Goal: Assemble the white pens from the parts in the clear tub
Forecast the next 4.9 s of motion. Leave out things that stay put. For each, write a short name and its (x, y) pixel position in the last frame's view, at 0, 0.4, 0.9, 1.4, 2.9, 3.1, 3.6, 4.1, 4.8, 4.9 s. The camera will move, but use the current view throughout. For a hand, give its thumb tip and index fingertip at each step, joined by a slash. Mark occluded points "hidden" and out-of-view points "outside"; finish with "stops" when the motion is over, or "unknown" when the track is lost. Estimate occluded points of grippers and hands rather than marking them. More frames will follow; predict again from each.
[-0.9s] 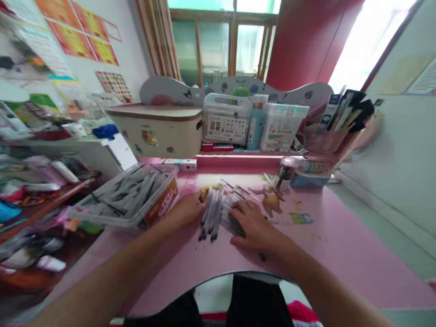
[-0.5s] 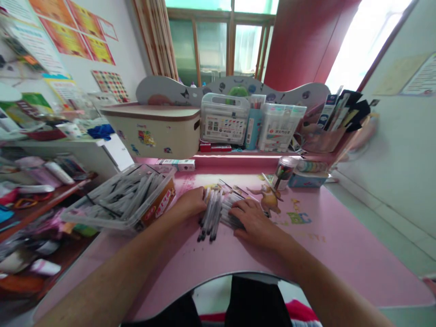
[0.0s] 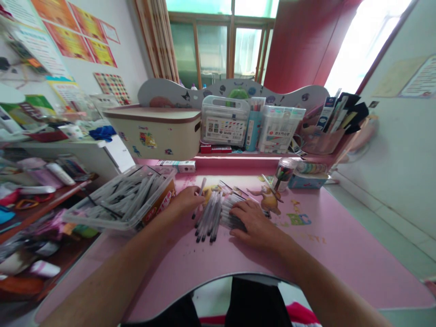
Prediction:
white translucent pen: (200, 196) (225, 216) (225, 217) (225, 218) (219, 200) (219, 200) (220, 199) (220, 201) (218, 197) (206, 191)
left hand: (202, 202)/(204, 199) (223, 218)/(227, 222) (226, 225)/(227, 233) (226, 225)/(228, 231) (227, 198)/(225, 197) (228, 199)/(227, 198) (226, 199)/(226, 197) (228, 200)/(228, 198) (219, 194)/(219, 193) (205, 188)/(206, 187)
right hand: (232, 233)/(228, 218) (237, 214)/(228, 195) (231, 223)/(229, 224) (228, 226)/(224, 223) (243, 198)/(242, 199) (243, 199)/(246, 211) (243, 200)/(242, 200) (244, 194)/(243, 210) (241, 200)/(248, 207) (250, 194)/(258, 202)

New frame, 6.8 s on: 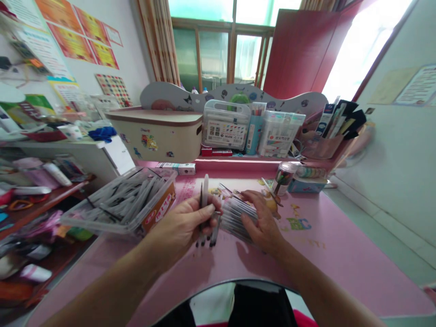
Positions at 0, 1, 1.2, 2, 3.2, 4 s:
white translucent pen: (205, 194) (171, 160) (159, 148) (150, 162) hidden hidden
white translucent pen: hidden (202, 218) (202, 218) (202, 218) (202, 214) (223, 194)
left hand: (216, 208)/(217, 205) (171, 165)/(172, 166) (164, 152)/(165, 157) (162, 164)/(158, 160) (204, 217)/(204, 211) (238, 198)/(236, 202)
right hand: (246, 215)/(242, 194) (242, 222)/(234, 203) (242, 222)/(234, 202) (242, 223)/(232, 203) (246, 208)/(244, 210) (236, 218)/(232, 207)

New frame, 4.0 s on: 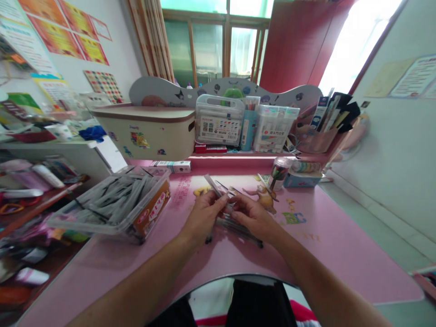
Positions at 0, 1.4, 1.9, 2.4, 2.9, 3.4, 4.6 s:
white translucent pen: (217, 191) (221, 219) (217, 198) (211, 196) stops
left hand: (231, 195)/(230, 198) (217, 224)/(221, 226) (220, 201)/(223, 200) (217, 195)/(215, 193) stops
right hand: (230, 214)/(227, 204) (227, 223)/(225, 225) (239, 202)/(240, 187) unknown

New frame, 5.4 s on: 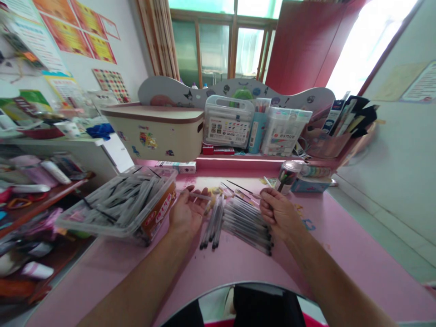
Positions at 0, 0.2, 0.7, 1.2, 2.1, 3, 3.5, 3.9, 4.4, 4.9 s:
white translucent pen: (200, 196) (208, 199) (226, 221) (230, 232) (64, 166) (81, 190) (83, 194) (84, 197) (86, 201) (86, 201)
white translucent pen: (208, 227) (208, 227) (208, 227) (208, 227) (208, 227) (208, 227) (208, 227) (208, 227) (202, 208) (228, 218)
left hand: (190, 191)/(194, 188) (214, 194)/(215, 193) (230, 209)/(236, 206) (231, 211)/(236, 209) (93, 171)/(92, 164) (98, 177)/(98, 169) unknown
right hand: (259, 194)/(264, 196) (255, 196)/(258, 199) (249, 206)/(244, 208) (234, 223)/(227, 217) (247, 213)/(242, 205) (246, 214)/(241, 208) (246, 214)/(241, 207) (250, 208)/(246, 202) (249, 210)/(245, 203) (237, 221)/(231, 205)

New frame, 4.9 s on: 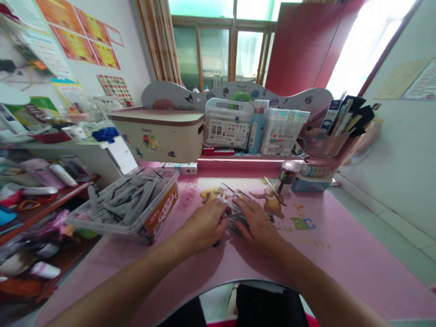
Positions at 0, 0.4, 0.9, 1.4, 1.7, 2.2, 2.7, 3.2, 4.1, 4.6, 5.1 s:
white translucent pen: (228, 216) (233, 217) (230, 214) (221, 195) (220, 198) (220, 199) (220, 200) (220, 201) (221, 200) (208, 196) (224, 216)
left hand: (226, 216)/(229, 215) (228, 221)/(230, 221) (228, 218)/(228, 219) (232, 201)/(232, 198) (231, 201)/(228, 198) (228, 201)/(228, 197) (229, 203)/(229, 198) (228, 202)/(228, 198) (228, 200)/(228, 198) (218, 199)/(216, 193) (229, 209)/(231, 204)
right hand: (237, 219)/(231, 204) (235, 223)/(236, 223) (234, 224)/(230, 211) (247, 202)/(244, 213) (247, 200)/(247, 217) (247, 201)/(246, 211) (244, 204)/(246, 211) (245, 204)/(244, 207) (244, 206)/(248, 210) (251, 199)/(257, 207) (252, 209)/(253, 200)

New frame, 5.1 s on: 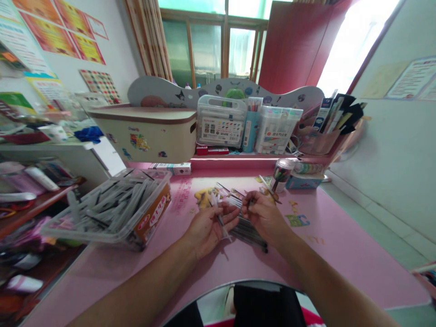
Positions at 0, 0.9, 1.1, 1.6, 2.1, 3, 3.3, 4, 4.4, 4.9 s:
white translucent pen: (219, 217) (217, 214) (185, 182) (94, 162) (35, 163) (44, 201) (47, 214) stops
white translucent pen: hidden hidden (204, 227) (204, 227) (204, 227) (204, 227) (204, 227) (201, 225) (199, 213) (222, 215)
left hand: (225, 209)/(226, 205) (225, 210)/(226, 200) (201, 195)/(204, 182) (113, 179)/(119, 168) (75, 173)/(79, 165) unknown
right hand: (248, 209)/(248, 200) (245, 206)/(242, 192) (246, 206)/(243, 194) (244, 207)/(242, 197) (244, 207)/(242, 196) (244, 207)/(241, 198) (245, 206)/(241, 198) (245, 207)/(241, 198) (244, 208)/(240, 199) (232, 222)/(223, 215)

